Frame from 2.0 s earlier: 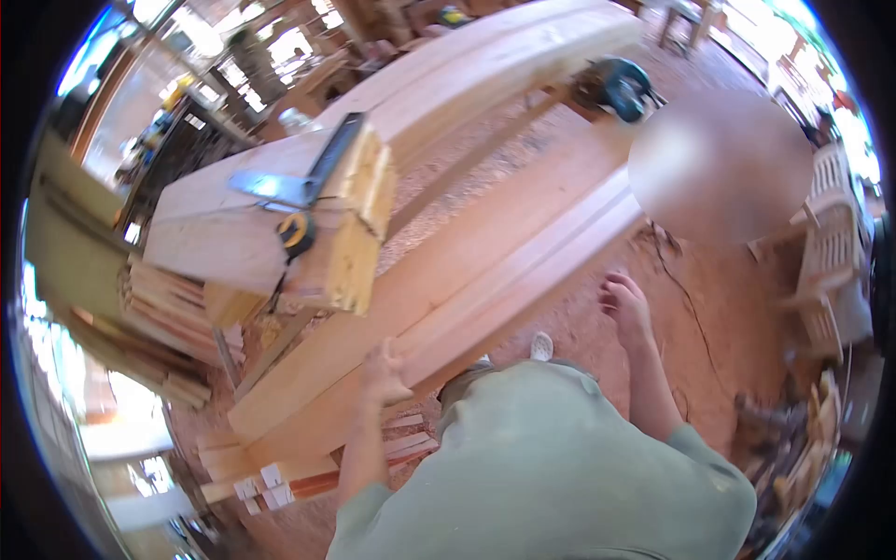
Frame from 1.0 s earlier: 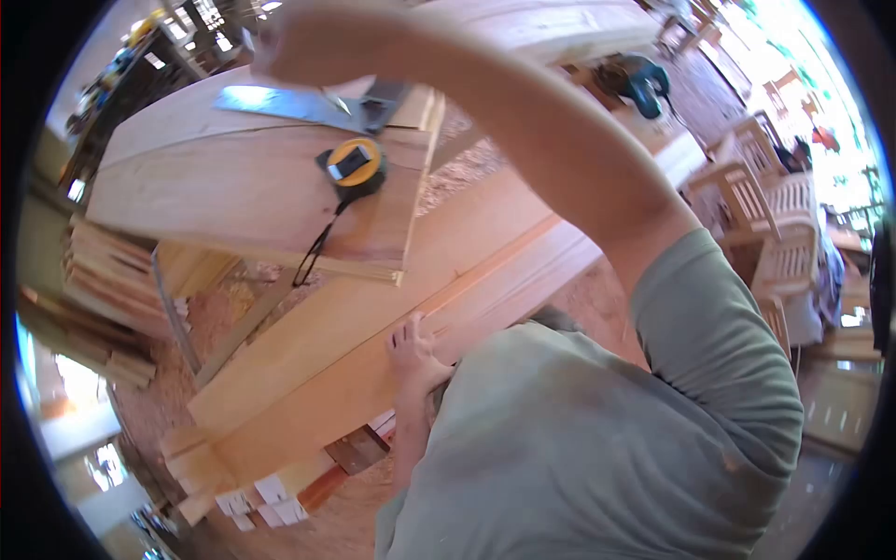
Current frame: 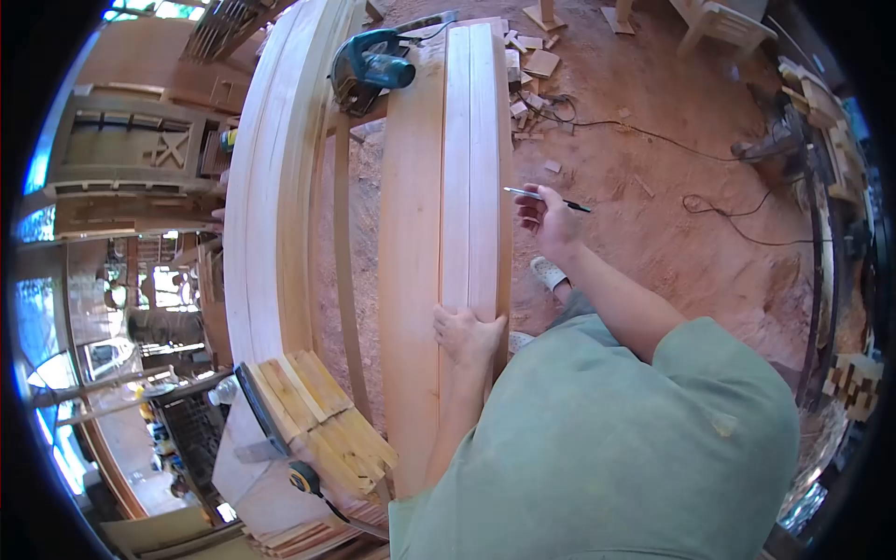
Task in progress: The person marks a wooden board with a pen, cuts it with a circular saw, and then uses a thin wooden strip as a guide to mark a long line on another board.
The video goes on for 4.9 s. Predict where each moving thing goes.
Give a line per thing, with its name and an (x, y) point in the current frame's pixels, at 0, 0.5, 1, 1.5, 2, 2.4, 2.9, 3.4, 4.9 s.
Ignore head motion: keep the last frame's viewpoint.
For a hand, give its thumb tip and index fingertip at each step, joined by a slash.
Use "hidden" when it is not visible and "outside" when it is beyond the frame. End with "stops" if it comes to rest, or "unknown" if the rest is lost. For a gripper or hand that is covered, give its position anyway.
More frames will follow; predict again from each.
white pen with black cap: (546, 199) (547, 217) (555, 204) (566, 248) (550, 240) (543, 228) (544, 239) (550, 281) (395, 235)
long narrow pale wooden board: (473, 231) (469, 232) (472, 229) (475, 254) (469, 273) (469, 257) (468, 254) (466, 259) (472, 268)
left hand: (502, 323)/(466, 321) (497, 310)/(465, 316) (501, 307)/(466, 310) (500, 316)/(462, 313) (500, 346)/(458, 356) (470, 335)/(456, 343) (470, 336)/(454, 344) (466, 338)/(455, 346) (431, 390)/(444, 393)
right hand: (541, 190)/(526, 188) (534, 207)/(521, 204) (545, 194)/(530, 193) (554, 235)/(540, 231) (533, 219)/(523, 218) (526, 207)/(515, 207) (522, 219)/(512, 220) (528, 267)/(520, 269) (424, 252)/(432, 247)

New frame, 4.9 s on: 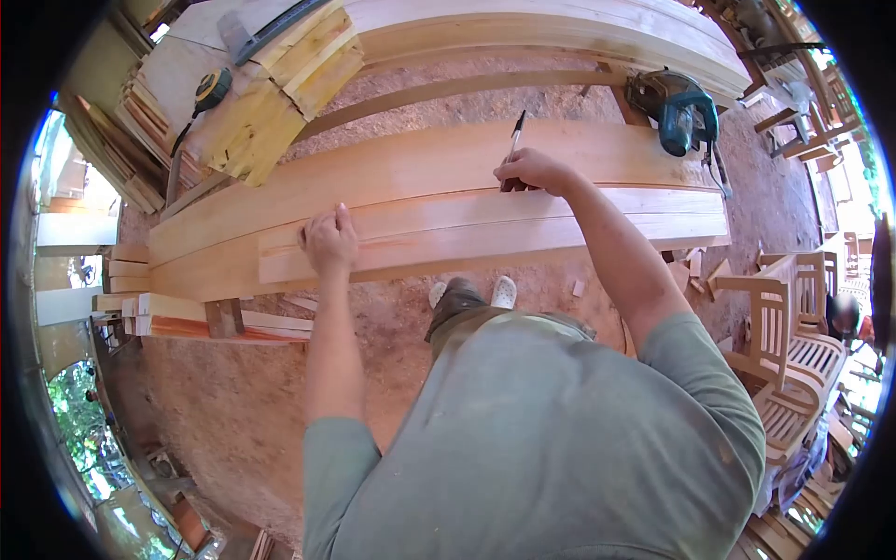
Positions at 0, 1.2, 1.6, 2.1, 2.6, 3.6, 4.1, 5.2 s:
white pen with black cap: (514, 143) (510, 137) (514, 142) (515, 142) (576, 128) (608, 195) stops
long narrow pale wooden board: (483, 227) (486, 225) (487, 227) (487, 225) (493, 224) (521, 219) stops
right hand: (496, 174)/(501, 182) (498, 169)/(503, 177) (499, 180)/(505, 184) (506, 179)/(513, 183) (555, 164)/(558, 169) (610, 187)/(616, 179) stops

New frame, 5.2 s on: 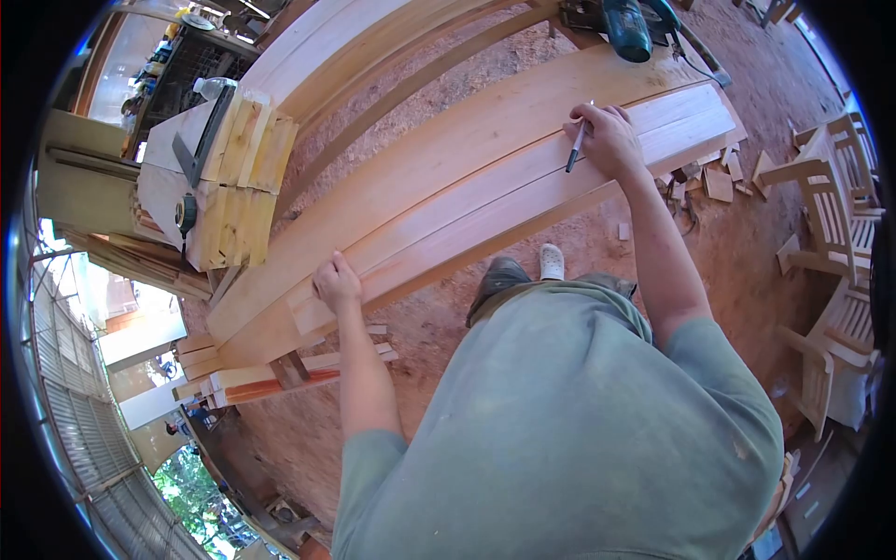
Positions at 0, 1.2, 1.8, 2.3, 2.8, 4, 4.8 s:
white pen with black cap: (578, 137) (579, 137) (577, 138) (577, 138) (578, 139) (719, 112) (706, 93)
left hand: (337, 252)/(341, 267) (336, 251)/(339, 266) (334, 252)/(339, 266) (334, 252)/(338, 266) (335, 252)/(339, 266) (293, 296)/(301, 307) (290, 288)/(292, 311)
right hand: (571, 128)/(579, 118) (572, 127)/(579, 118) (572, 126)/(579, 118) (572, 127)/(579, 118) (571, 127)/(578, 118) (711, 87)/(706, 85) (698, 88)/(722, 94)

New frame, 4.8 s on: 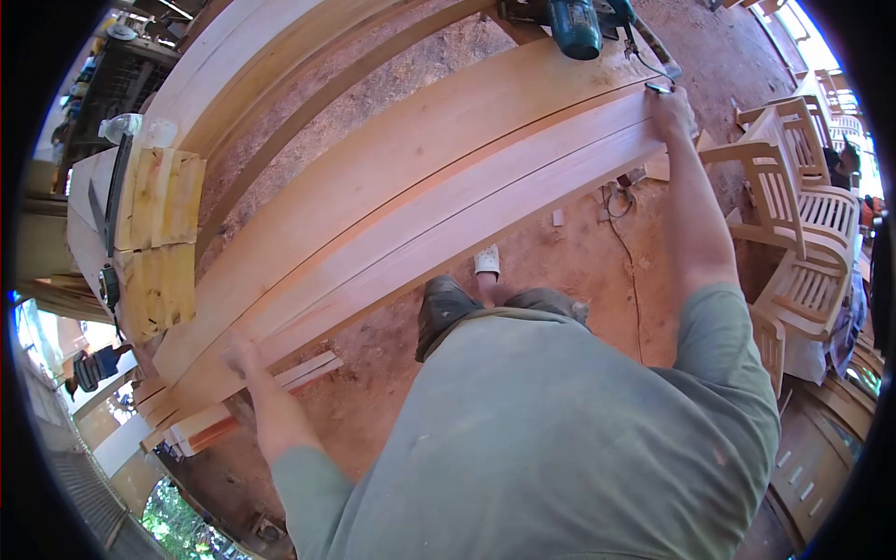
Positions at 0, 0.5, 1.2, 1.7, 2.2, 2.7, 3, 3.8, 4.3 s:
white pen with black cap: (658, 88) (599, 124) (553, 155) (512, 331) (598, 363) (590, 293) (574, 333) (581, 318) (591, 298)
long narrow pale wooden board: (437, 224) (458, 208) (437, 210) (423, 203) (424, 213) (489, 182) (499, 171) (472, 183) (448, 188)
left hand: (228, 327)/(234, 348) (235, 319)/(249, 336) (241, 315)/(241, 317) (239, 319)/(245, 320) (336, 274)/(313, 269) (426, 282)/(387, 240) (424, 278)/(389, 234) (407, 270)/(392, 239) (396, 254)/(398, 208)
right hand: (649, 84)/(675, 89) (600, 104)/(624, 91) (555, 141)/(570, 122) (505, 313)/(513, 297) (594, 357)/(597, 359) (587, 286)/(588, 286) (590, 308)/(585, 311) (588, 292)/(583, 296) (584, 286)/(580, 292)

